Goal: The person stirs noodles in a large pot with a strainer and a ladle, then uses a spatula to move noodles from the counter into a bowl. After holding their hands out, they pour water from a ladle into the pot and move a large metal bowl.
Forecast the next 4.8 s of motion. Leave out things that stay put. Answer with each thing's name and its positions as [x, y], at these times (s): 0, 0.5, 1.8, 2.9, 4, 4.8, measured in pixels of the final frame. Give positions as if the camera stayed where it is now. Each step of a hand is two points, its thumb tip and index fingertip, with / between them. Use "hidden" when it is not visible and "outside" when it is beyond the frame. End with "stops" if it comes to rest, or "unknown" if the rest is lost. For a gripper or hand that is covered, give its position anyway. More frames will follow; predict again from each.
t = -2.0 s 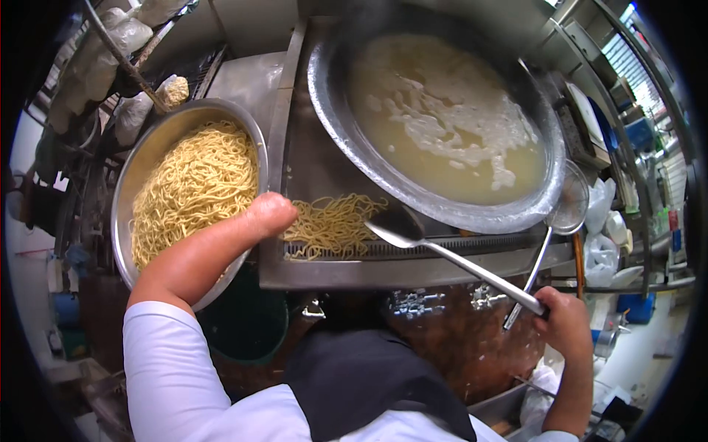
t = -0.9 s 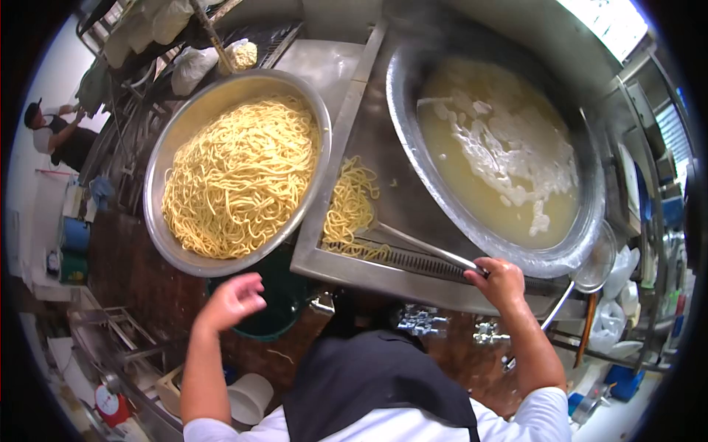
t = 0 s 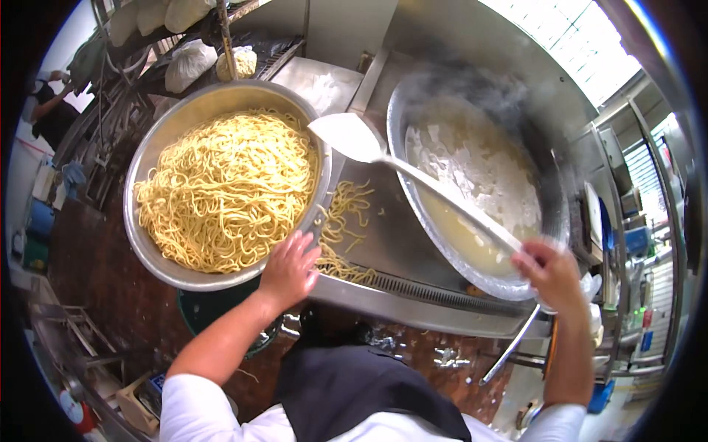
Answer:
long metal spatula: [431, 186] [388, 256] [477, 286] [357, 144] [409, 260] [396, 274]
small pile of yellow noodles: [343, 227] [349, 237] [372, 268] [209, 111] [335, 231] hidden
left hand: [316, 271]/[317, 248] [328, 309]/[324, 294] [334, 261]/[332, 255] [188, 137]/[185, 116] [332, 332]/[322, 314] [338, 310]/[338, 295]
right hand: [516, 260]/[521, 253] [413, 305]/[400, 315] [537, 322]/[541, 301] [471, 207]/[471, 189] [467, 298]/[467, 290] [423, 339]/[426, 331]

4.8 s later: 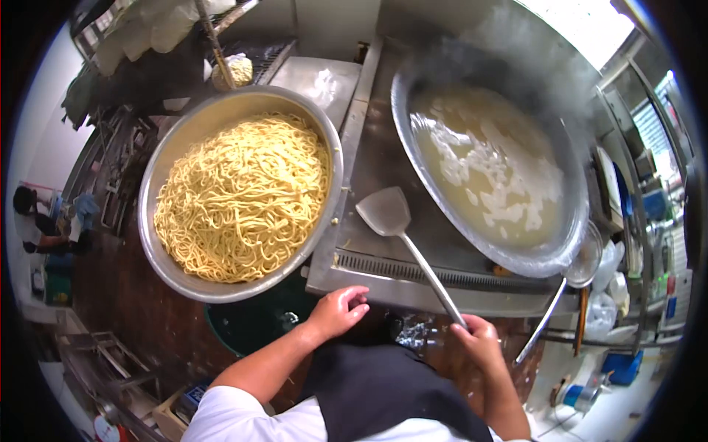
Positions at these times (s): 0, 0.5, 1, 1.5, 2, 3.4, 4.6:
long metal spatula: [420, 262] [409, 238] [411, 236] [411, 236] [411, 236] hidden hidden
left hand: [365, 305]/[364, 290] [324, 365]/[317, 355] [259, 310]/[264, 311] [266, 330]/[264, 336] [365, 380]/[361, 384] [605, 393]/[614, 381] [627, 358]/[632, 347]
right hand: [453, 326]/[456, 317] [424, 305]/[431, 289] [350, 350]/[347, 356] [349, 327]/[346, 331] [475, 413]/[481, 410] [610, 398]/[616, 396] [632, 366]/[638, 364]

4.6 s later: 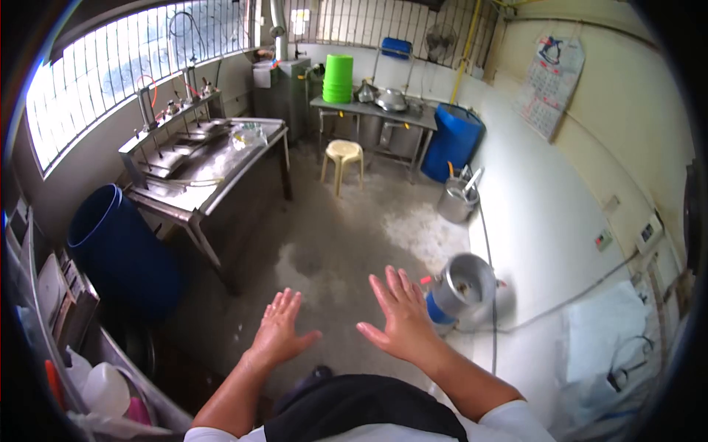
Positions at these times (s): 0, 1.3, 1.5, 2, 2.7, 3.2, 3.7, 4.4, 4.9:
left hand: [317, 335]/[295, 293] [245, 259]/[220, 249] [249, 267]/[225, 261] [271, 256]/[239, 255] [257, 260]/[224, 250] [270, 255]/[239, 235] [285, 243]/[252, 233] [289, 259]/[254, 258] [276, 266]/[240, 261]
right hand: [361, 326]/[374, 276] [259, 235]/[241, 210] [271, 249]/[246, 236] [274, 226]/[246, 206] [261, 231]/[237, 205] [281, 214]/[268, 186] [296, 219]/[276, 197] [292, 228]/[266, 209] [278, 227]/[254, 206]

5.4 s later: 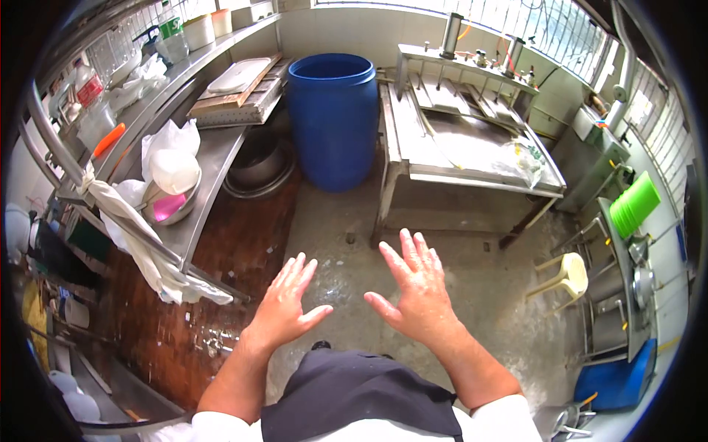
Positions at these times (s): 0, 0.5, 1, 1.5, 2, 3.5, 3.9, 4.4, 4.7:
left hand: [327, 310]/[313, 260] [329, 311]/[314, 260] [326, 311]/[311, 263] [332, 306]/[320, 257] [332, 306]/[320, 256] [338, 298]/[328, 251] [332, 298]/[321, 250] [311, 304]/[295, 258] [312, 307]/[294, 262]

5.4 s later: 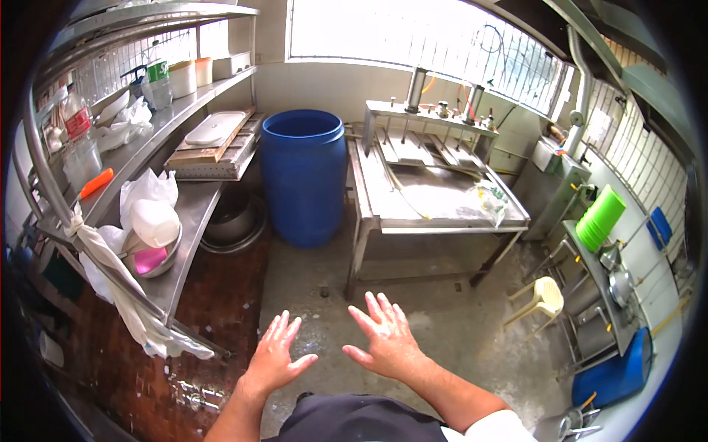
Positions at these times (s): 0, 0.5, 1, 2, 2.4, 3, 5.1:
left hand: [314, 359]/[296, 318] [320, 357]/[303, 315] [321, 358]/[304, 317] [314, 350]/[311, 308] [342, 363]/[332, 324] [377, 384]/[359, 349] [375, 392]/[353, 359]
right hand: [347, 347]/[355, 305] [351, 344]/[361, 302] [350, 345]/[361, 303] [361, 342]/[373, 301] [370, 349]/[382, 309] [407, 362]/[411, 324] [400, 371]/[401, 335]

